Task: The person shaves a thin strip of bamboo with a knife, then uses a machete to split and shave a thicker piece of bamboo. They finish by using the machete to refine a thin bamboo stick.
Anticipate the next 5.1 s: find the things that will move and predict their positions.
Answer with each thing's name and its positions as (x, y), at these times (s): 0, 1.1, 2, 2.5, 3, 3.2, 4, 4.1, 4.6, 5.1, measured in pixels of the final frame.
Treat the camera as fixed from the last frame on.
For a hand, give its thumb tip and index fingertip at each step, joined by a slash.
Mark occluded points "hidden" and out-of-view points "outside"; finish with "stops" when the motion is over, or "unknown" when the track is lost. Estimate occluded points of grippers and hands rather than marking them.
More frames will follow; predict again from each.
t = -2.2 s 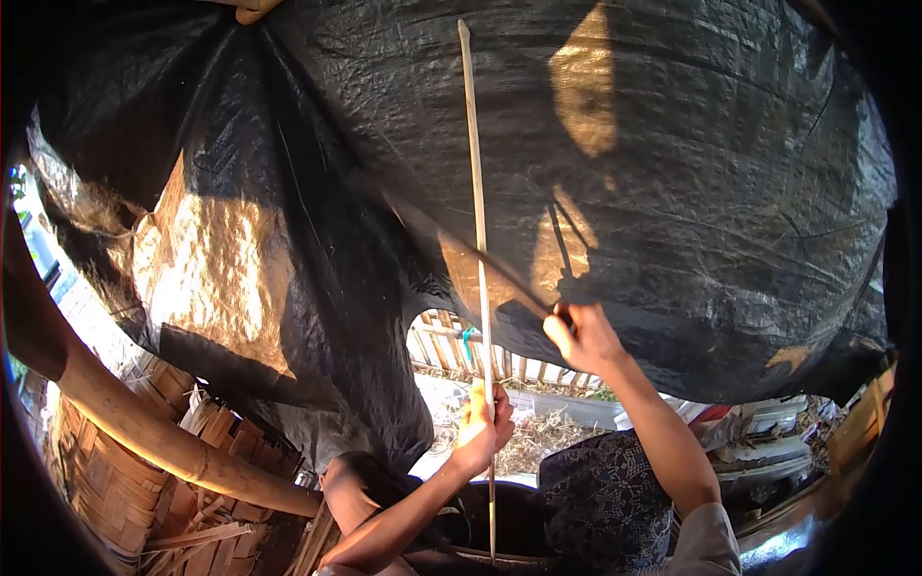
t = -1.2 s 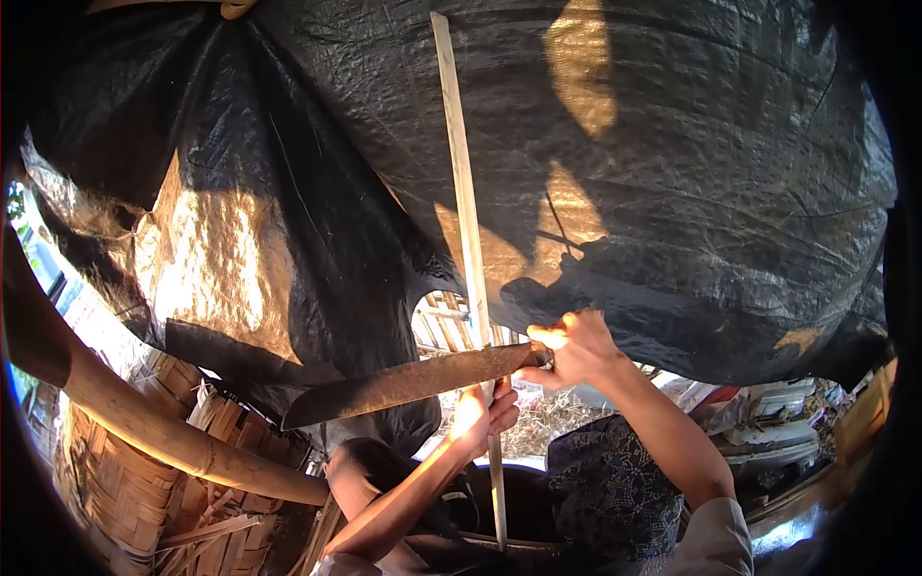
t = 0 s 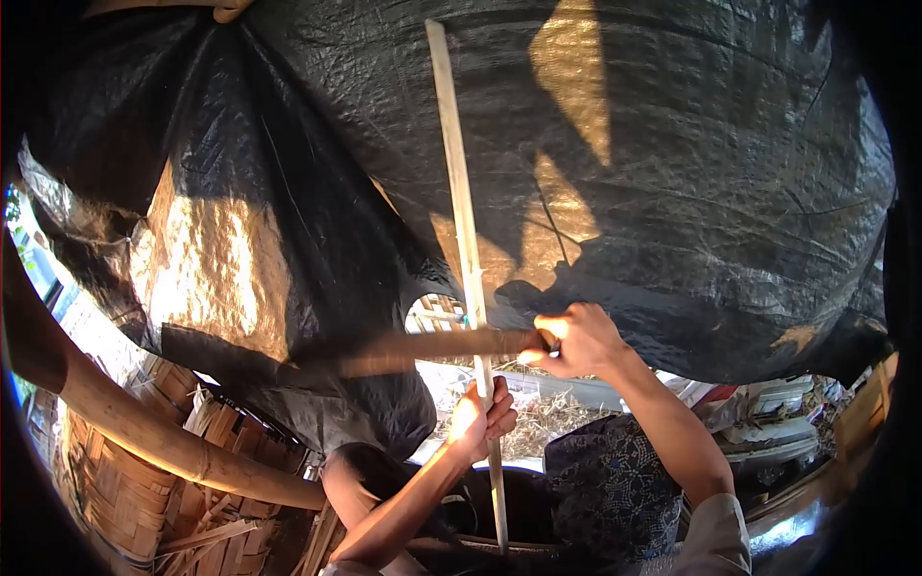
long flat bamboo strip: (473, 285) (481, 288) (467, 264) (466, 273) (455, 283) (464, 284) (465, 280) (465, 283) (460, 276) (461, 267)
machete: (439, 346) (456, 356) (436, 220) (450, 421) (442, 401) (442, 423) (430, 363) (430, 341) (431, 366) (438, 363)
left hand: (488, 373)/(495, 402) (491, 372)/(514, 384) (478, 370)/(487, 414) (483, 370)/(516, 380) (484, 372)/(483, 401) (496, 377)/(493, 405) (494, 374)/(488, 401) (493, 370)/(487, 398) (487, 367)/(487, 397) (488, 351)/(491, 382)
right hand: (525, 357)/(551, 343) (530, 368)/(553, 329) (525, 261)/(549, 257) (523, 399)/(545, 347) (513, 387)/(542, 343) (513, 402)/(543, 362) (513, 345)/(545, 317) (512, 334)/(546, 306) (515, 359)/(546, 328) (514, 336)/(543, 302)

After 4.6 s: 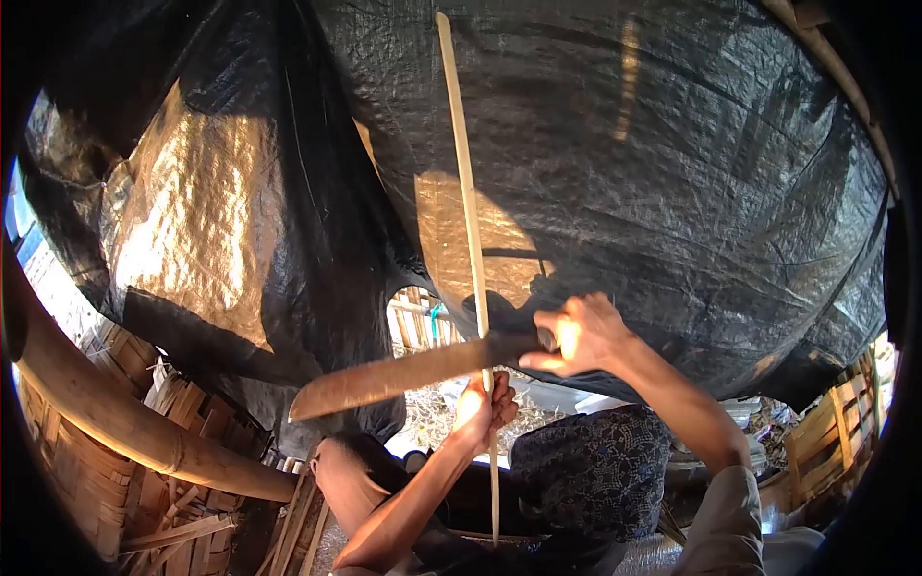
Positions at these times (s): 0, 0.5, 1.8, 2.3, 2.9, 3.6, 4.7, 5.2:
long flat bamboo strip: (478, 278) (479, 268) (467, 260) (473, 255) (478, 249) (463, 253) (461, 204) (450, 147)
machete: (439, 364) (448, 362) (443, 152) (444, 130) (456, 55) (496, 171) (530, 245) (522, 254)
left hand: (494, 370)/(495, 399) (496, 354)/(499, 385) (486, 342)/(490, 369) (489, 354)/(494, 380) (494, 363)/(495, 385) (455, 344)/(492, 377) (464, 261)/(482, 288) (453, 184)/(476, 226)
right hand: (527, 364)/(556, 337) (529, 342)/(555, 312) (514, 182)/(545, 199) (515, 155)/(553, 162) (519, 92)/(559, 129) (532, 228)/(540, 276) (539, 301)/(552, 328) (534, 305)/(546, 330)

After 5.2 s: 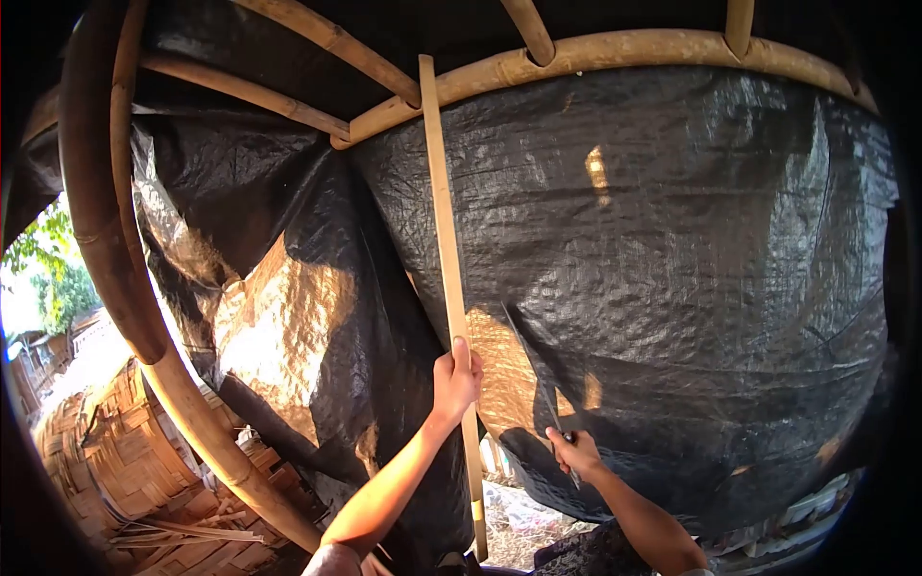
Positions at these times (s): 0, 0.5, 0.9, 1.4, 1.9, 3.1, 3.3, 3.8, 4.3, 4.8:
long flat bamboo strip: (455, 310) (449, 291) (461, 323) (471, 364) (478, 373) (502, 377) (499, 380) (498, 378) (513, 373) (516, 373)
machete: (542, 386) (534, 392) (539, 387) (533, 381) (535, 382) (563, 360) (574, 358) (573, 359) (544, 314) (520, 287)
left hand: (456, 338)/(478, 367) (450, 337)/(471, 357) (464, 379)/(478, 393) (475, 393)/(483, 400) (479, 396)/(490, 405) (496, 411)/(503, 421) (494, 409)/(501, 419) (495, 417)/(498, 416) (505, 424)/(508, 423) (507, 430)/(508, 429)
right hand: (549, 430)/(561, 450) (538, 436)/(550, 454) (541, 440)/(556, 453) (541, 436)/(557, 449) (543, 436)/(560, 447) (546, 420)/(554, 438) (549, 418)/(556, 436) (550, 419)/(559, 436) (561, 359)/(538, 393) (543, 287)/(517, 330)

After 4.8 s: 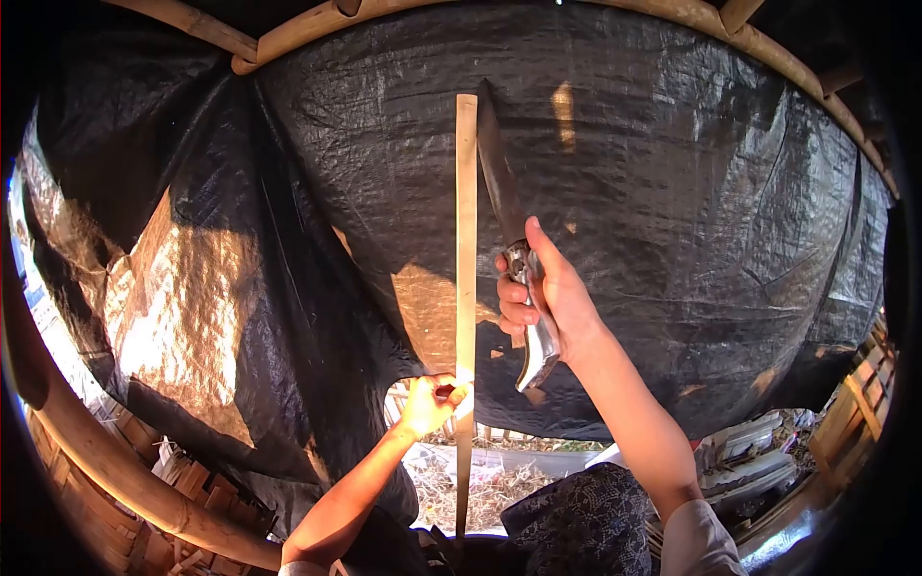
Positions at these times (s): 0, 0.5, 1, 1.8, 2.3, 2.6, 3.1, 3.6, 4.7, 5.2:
long flat bamboo strip: (465, 324) (465, 319) (449, 320) (376, 277) (383, 255) (383, 250) (385, 219) (427, 288) (428, 401) (441, 408)
machete: (509, 216) (514, 202) (515, 204) (579, 209) (639, 229) (650, 233) (666, 221) (682, 230) (615, 265) (513, 351)
left hand: (467, 389)/(466, 388) (465, 398)/(467, 398) (457, 393)/(460, 389) (392, 316)/(401, 310) (394, 269)/(397, 260) (378, 191)/(383, 200) (398, 211)/(403, 208) (422, 340)/(440, 329) (417, 464)/(437, 475) (457, 470)/(458, 460)
right hand: (538, 216)/(506, 269) (546, 216)/(510, 263) (530, 221)/(513, 271) (596, 232)/(579, 264) (644, 231)/(606, 262) (651, 237)/(615, 270) (664, 268)/(653, 326) (680, 264)/(670, 296) (595, 360)/(596, 359) (513, 464)/(521, 454)

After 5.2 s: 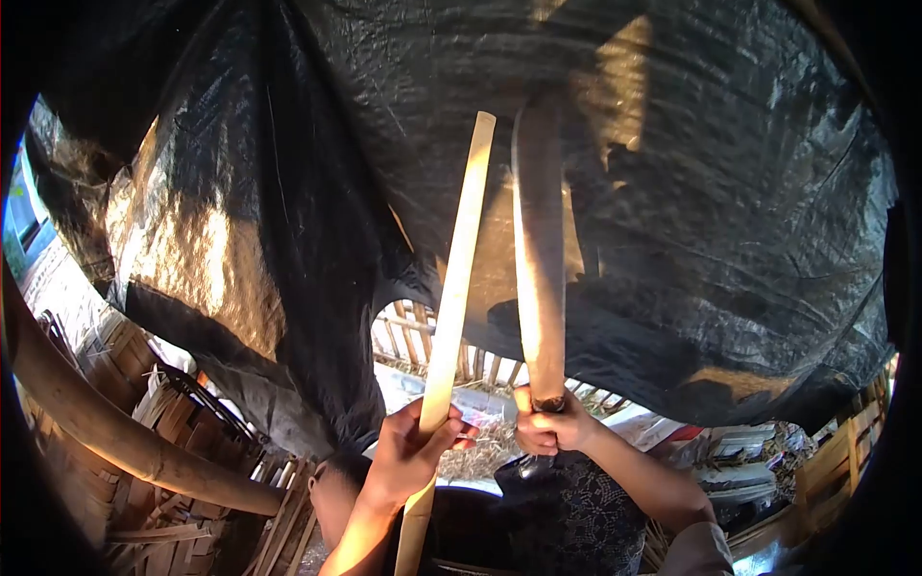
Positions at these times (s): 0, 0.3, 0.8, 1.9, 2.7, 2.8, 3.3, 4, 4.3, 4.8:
long flat bamboo strip: (447, 346) (444, 353) (435, 357) (441, 372) (460, 393) (461, 399) (471, 409) (462, 397) (458, 402) (462, 394)
machete: (542, 288) (454, 320) (409, 359) (426, 380) (418, 386) (420, 425) (429, 489) (431, 406) (436, 425) (444, 408)
left hand: (455, 425)/(458, 413) (450, 406)/(435, 365) (426, 404)/(434, 410) (433, 420)/(439, 417) (435, 427)/(460, 437) (444, 432)/(463, 443) (448, 450)/(471, 467) (443, 446)/(456, 466) stops
right hand: (522, 427)/(533, 416) (500, 463)/(514, 455) (494, 486)/(508, 475) (490, 418)/(483, 471) (490, 419)/(494, 452) (488, 439)/(500, 439) (473, 490)/(504, 446) (478, 426)/(501, 429) (483, 431)/(516, 416) (485, 420)/(514, 407)

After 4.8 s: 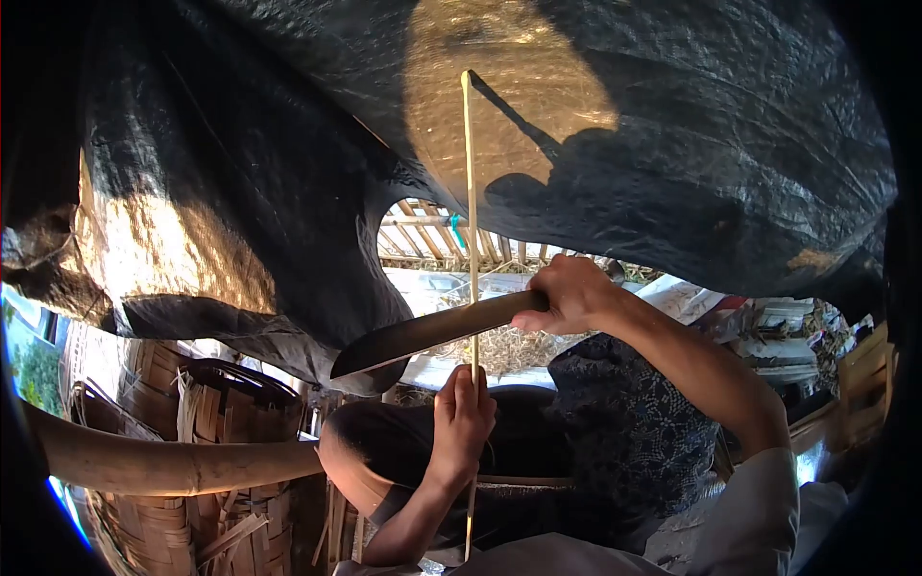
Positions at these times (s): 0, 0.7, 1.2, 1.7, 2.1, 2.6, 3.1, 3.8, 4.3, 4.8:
machete: (458, 323) (452, 320) (440, 270) (451, 378) (455, 359) (450, 362) (446, 361) (459, 334) (454, 368) (460, 347)
left hand: (467, 369)/(485, 390) (471, 384)/(494, 382) (467, 351)/(487, 366) (489, 371)/(475, 364) (464, 357)/(486, 372) (460, 356)/(480, 371) (464, 355)/(484, 368) (465, 352)/(485, 370) (463, 353)/(478, 372) (470, 356)/(489, 374)
right hand: (509, 330)/(544, 303) (508, 339)/(529, 316) (492, 308)/(522, 347) (490, 392)/(543, 339) (493, 376)/(539, 324) (490, 374)/(538, 323) (492, 379)/(539, 332) (497, 361)/(545, 322) (494, 378)/(540, 330) (499, 365)/(535, 329)

